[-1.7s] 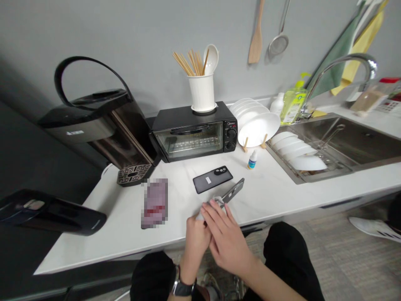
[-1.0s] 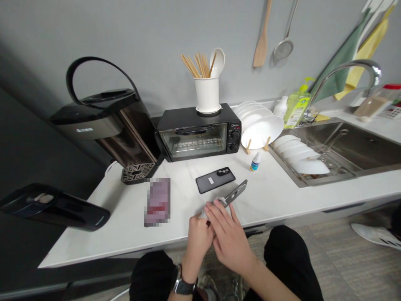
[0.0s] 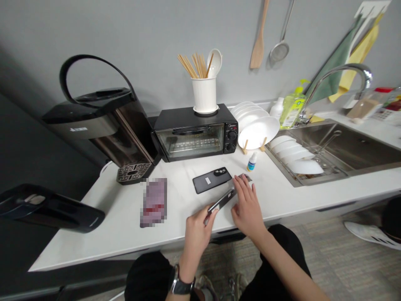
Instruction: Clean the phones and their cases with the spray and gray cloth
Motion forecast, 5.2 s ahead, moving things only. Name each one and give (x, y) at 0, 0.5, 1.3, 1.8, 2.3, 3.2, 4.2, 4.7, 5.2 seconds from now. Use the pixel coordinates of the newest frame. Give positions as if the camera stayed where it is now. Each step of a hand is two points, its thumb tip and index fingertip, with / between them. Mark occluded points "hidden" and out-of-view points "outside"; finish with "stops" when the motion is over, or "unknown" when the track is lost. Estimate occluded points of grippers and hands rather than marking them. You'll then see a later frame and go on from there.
gray cloth: (246, 181) (241, 183) (224, 198) (245, 180) (232, 188) (216, 203) (234, 190) (208, 216) (211, 208)
left hand: (216, 211)/(218, 209) (216, 212)/(217, 210) (212, 213)/(217, 212) (216, 212)/(218, 209) (214, 212)/(217, 210) (208, 213)/(214, 218) (216, 213)/(219, 207) (209, 215)/(215, 220) (212, 213)/(216, 216)
right hand: (238, 209)/(231, 181) (239, 211)/(230, 183) (228, 234)/(215, 200) (241, 210)/(232, 182) (236, 217)/(225, 189) (222, 239)/(206, 206) (236, 194)/(228, 183) (209, 208)/(209, 207) (214, 196)/(215, 203)

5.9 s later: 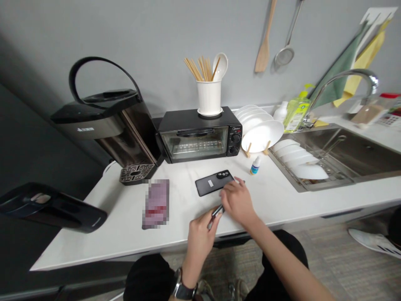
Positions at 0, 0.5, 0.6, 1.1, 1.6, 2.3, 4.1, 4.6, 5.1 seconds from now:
dark gray smartphone: (223, 209) (226, 204) (229, 199) (232, 195) (232, 196) (227, 206) (233, 200) stops
gray cloth: (226, 201) (214, 207) (203, 212) (204, 214) (208, 212) (233, 194) (236, 193) (235, 195) (238, 189)
left hand: (216, 215)/(219, 217) (215, 215)/(218, 220) (213, 216)/(216, 225) (214, 215)/(215, 224) (214, 216)/(216, 221) (224, 212)/(226, 210) (234, 201)/(239, 207) (235, 203)/(240, 205) (236, 200)/(240, 204)
right hand: (221, 193)/(221, 201) (216, 198)/(217, 205) (207, 207)/(211, 214) (210, 204)/(214, 210) (211, 203)/(215, 209) (239, 188)/(231, 200) (237, 179)/(234, 193) (236, 179)/(233, 193) (241, 174)/(235, 189)

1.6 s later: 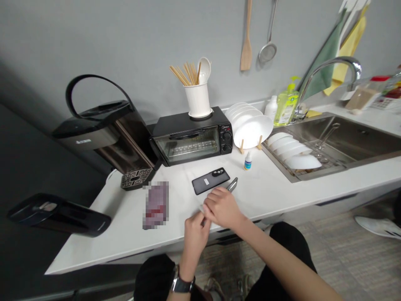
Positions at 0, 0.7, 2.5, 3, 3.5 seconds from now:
dark gray smartphone: (226, 192) (219, 201) (226, 196) stops
gray cloth: (203, 209) (224, 190) (225, 188) (224, 190) (227, 185)
left hand: (209, 213)/(212, 218) (216, 207)/(218, 205) (227, 197)/(233, 202) stops
right hand: (206, 201)/(210, 207) (229, 183)/(223, 196) (224, 175)/(224, 188) (223, 175)/(223, 188) (228, 170)/(225, 185)

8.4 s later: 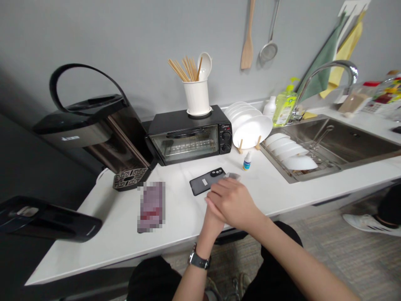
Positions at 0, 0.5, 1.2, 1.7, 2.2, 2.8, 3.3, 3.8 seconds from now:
dark gray smartphone: (232, 178) (233, 179) (231, 195) (239, 191) (238, 191) (236, 190) stops
gray cloth: hidden hidden (244, 181) (238, 186) (235, 188) (228, 187) (231, 190) (228, 191)
left hand: (224, 200)/(228, 200) (224, 198)/(227, 195) (232, 200)/(233, 202) (228, 202)/(229, 208) (226, 203)/(230, 209) (224, 202)/(229, 208) (222, 206)/(229, 211) (221, 202)/(228, 206)
right hand: (208, 194)/(215, 201) (207, 194)/(214, 199) (248, 167)/(241, 181) (214, 197)/(212, 196) (212, 208)/(203, 196) (212, 207)/(206, 186) (214, 207)/(208, 186) (209, 212)/(201, 197)

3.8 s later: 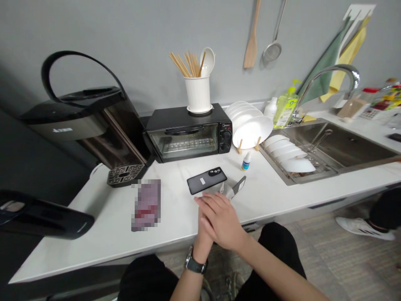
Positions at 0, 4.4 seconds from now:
right hand: (206, 212)/(199, 196) (188, 238)/(189, 208)

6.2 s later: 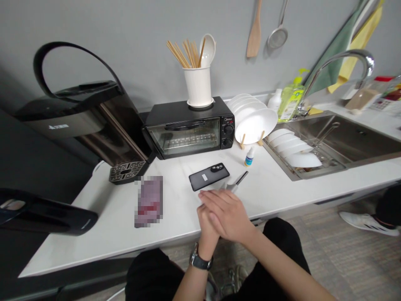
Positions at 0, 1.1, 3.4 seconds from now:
dark gray smartphone: (233, 187) (221, 191) (239, 175)
left hand: (219, 204)/(228, 205) (222, 193)/(215, 185) (223, 189)/(220, 189)
right hand: (210, 212)/(200, 195) (233, 180)/(229, 185) (204, 190)/(211, 197)

